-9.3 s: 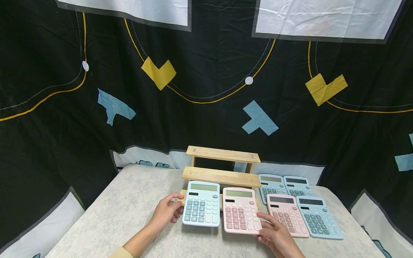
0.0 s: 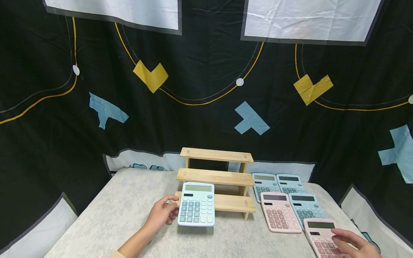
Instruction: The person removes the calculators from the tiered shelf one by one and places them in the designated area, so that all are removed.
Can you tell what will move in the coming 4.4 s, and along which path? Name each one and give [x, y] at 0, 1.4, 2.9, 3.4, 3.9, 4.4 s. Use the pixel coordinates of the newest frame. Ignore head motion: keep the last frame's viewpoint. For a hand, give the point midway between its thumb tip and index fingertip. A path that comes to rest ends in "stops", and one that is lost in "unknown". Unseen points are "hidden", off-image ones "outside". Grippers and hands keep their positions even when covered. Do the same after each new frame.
right hand: [323, 234] [282, 210] [235, 206] [226, 207] [217, 210] [211, 210]

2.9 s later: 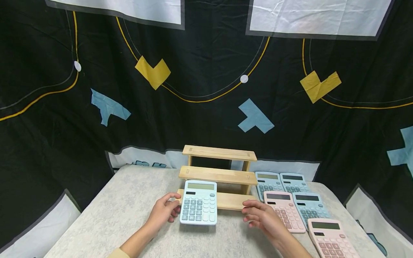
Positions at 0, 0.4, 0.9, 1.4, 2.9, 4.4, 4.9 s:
light blue calculator: [199, 203] [199, 203] [199, 203] [199, 203] [200, 203] [211, 205] [218, 207]
right hand: [238, 205] [228, 206] [219, 209] [213, 209] [210, 212] [221, 215] [229, 216]

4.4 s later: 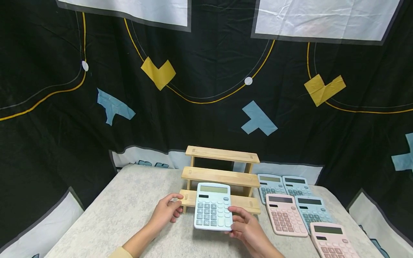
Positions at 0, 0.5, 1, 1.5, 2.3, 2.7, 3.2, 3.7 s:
light blue calculator: [213, 206] [220, 208] [230, 210] [238, 214] [249, 218] [255, 224] [261, 227] [269, 232]
right hand: [224, 216] [231, 217] [241, 220] [251, 224] [262, 229] [268, 235] [274, 238] outside

